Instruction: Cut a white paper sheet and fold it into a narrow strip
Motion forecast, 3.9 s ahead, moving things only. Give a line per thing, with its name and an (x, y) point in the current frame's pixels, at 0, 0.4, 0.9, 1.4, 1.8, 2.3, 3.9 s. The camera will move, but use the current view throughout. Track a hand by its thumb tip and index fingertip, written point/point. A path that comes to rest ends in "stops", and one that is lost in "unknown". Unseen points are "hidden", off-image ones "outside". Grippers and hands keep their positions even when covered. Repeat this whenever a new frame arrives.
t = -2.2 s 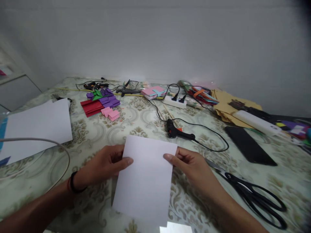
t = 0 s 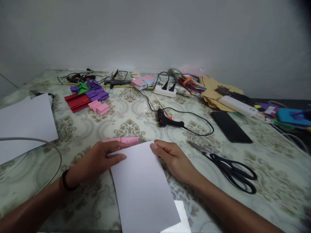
folded white paper sheet: (142, 186) (144, 193) (140, 204) (122, 172) (117, 157) (124, 148) (133, 175)
left hand: (125, 156)/(129, 151) (129, 162)/(129, 164) (134, 165)/(132, 170) (110, 134)/(108, 140) (103, 125)/(100, 130) (102, 125)/(101, 127) (119, 160)/(111, 164)
right hand: (151, 144)/(161, 158) (143, 149)/(151, 161) (133, 165)/(143, 178) (146, 159)/(153, 170) (151, 147)/(147, 150) (152, 154)/(141, 148) (151, 146)/(164, 159)

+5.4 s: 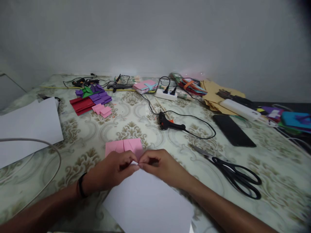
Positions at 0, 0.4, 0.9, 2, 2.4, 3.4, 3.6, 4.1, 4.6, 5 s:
folded white paper sheet: (147, 203) (141, 196) (131, 173) (140, 198) (138, 200) (134, 185) (132, 194) (134, 198) (147, 179) (147, 178)
left hand: (136, 166)/(134, 169) (127, 156)/(126, 163) (113, 137)/(109, 144) (130, 167)/(133, 171) (128, 168)/(129, 175) (123, 158)/(125, 162) (125, 162)/(128, 164) (123, 169)/(126, 173) (116, 156)/(114, 160) (113, 153)/(111, 157)
right hand: (137, 165)/(141, 170) (141, 165)/(146, 170) (159, 158)/(164, 161) (145, 168)/(142, 172) (148, 172)/(145, 175) (151, 157)/(150, 161) (147, 164)/(146, 168) (149, 168)/(149, 174) (162, 153)/(162, 156) (161, 152)/(163, 156)

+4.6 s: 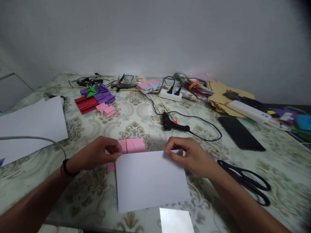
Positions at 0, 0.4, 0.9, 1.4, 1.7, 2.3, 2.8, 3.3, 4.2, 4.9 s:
folded white paper sheet: (150, 179) (150, 178) (141, 179) (146, 200) (147, 204) (137, 178) (134, 176) (131, 191) (147, 175) (142, 174)
left hand: (119, 154)/(117, 158) (116, 151)/(114, 155) (126, 156)/(125, 161) (134, 170)/(135, 175) (135, 172)/(135, 177) (124, 152)/(124, 157) (122, 151)/(120, 157) (127, 162)/(130, 164) (117, 155)/(117, 158) (125, 151)/(125, 157)
right hand: (166, 153)/(166, 157) (165, 152)/(166, 156) (157, 154)/(156, 158) (145, 170)/(142, 172) (145, 172)/(143, 178) (166, 160)/(164, 163) (167, 146)/(165, 146) (147, 165)/(146, 167) (162, 148)/(162, 154) (156, 153)/(155, 155)

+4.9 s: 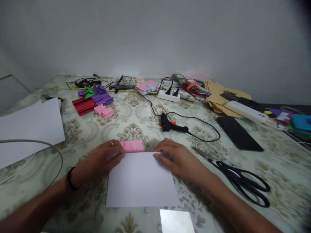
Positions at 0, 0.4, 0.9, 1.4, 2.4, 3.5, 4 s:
folded white paper sheet: (141, 177) (143, 206) (136, 191) (128, 178) (127, 206) (141, 182) (140, 209)
left hand: (123, 153)/(123, 160) (130, 170)/(132, 177) (124, 158)/(119, 167) (118, 149)/(113, 155) (126, 175)/(128, 180) (123, 155)/(123, 157) (131, 175)/(127, 182)
right hand: (155, 155)/(153, 157) (142, 173)/(142, 179) (153, 165)/(156, 172) (162, 148)/(163, 153) (144, 178)/(144, 185) (156, 155)/(157, 162) (142, 179)/(145, 186)

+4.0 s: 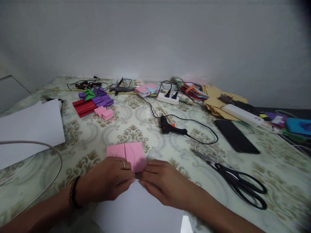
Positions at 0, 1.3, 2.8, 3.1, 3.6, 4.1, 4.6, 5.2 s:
folded white paper sheet: (140, 211) (133, 141) (163, 187) (148, 183) (140, 173) (126, 176) (128, 177) (134, 184)
left hand: (131, 177)/(127, 184) (109, 133)/(111, 136) (136, 197)/(155, 171) (129, 197)/(151, 207) (120, 149)/(114, 165) (114, 145)/(116, 132) (128, 160)/(135, 145) (122, 152)/(128, 140)
right hand: (142, 181)/(145, 188) (160, 143)/(164, 154) (178, 142)/(166, 163) (161, 157)/(157, 167) (167, 142)/(164, 151) (158, 149)/(166, 157) (160, 151)/(169, 161) (171, 146)/(150, 153)

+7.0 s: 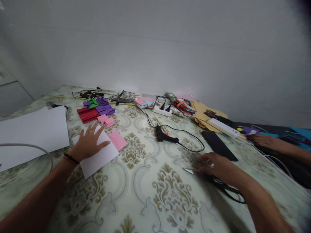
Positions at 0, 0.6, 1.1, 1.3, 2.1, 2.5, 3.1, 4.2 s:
folded white paper sheet: (95, 150) (96, 151) (96, 156) (95, 160) (95, 162) (116, 183) (120, 194) (123, 187)
pink folded paper envelope: (114, 141) (114, 142) (114, 142) (114, 142) (114, 142) (107, 144) (111, 145) (111, 145)
clear plastic ruler: hidden (196, 158) (163, 141) (163, 143) (162, 145) (160, 144) (164, 143) (153, 154)
left hand: (108, 141)/(103, 126) (102, 137)/(98, 126) (98, 135)/(98, 124) (100, 136)/(100, 126) (104, 137)/(107, 131) (126, 153)/(135, 147) (139, 180)/(141, 157) (139, 186)/(146, 180)
right hand: (201, 166)/(200, 162) (195, 163)/(199, 165) (160, 144)/(159, 144) (160, 146)/(156, 144) (160, 146)/(158, 147) (158, 149)/(157, 148) (160, 148)/(160, 144) (148, 166)/(146, 164)

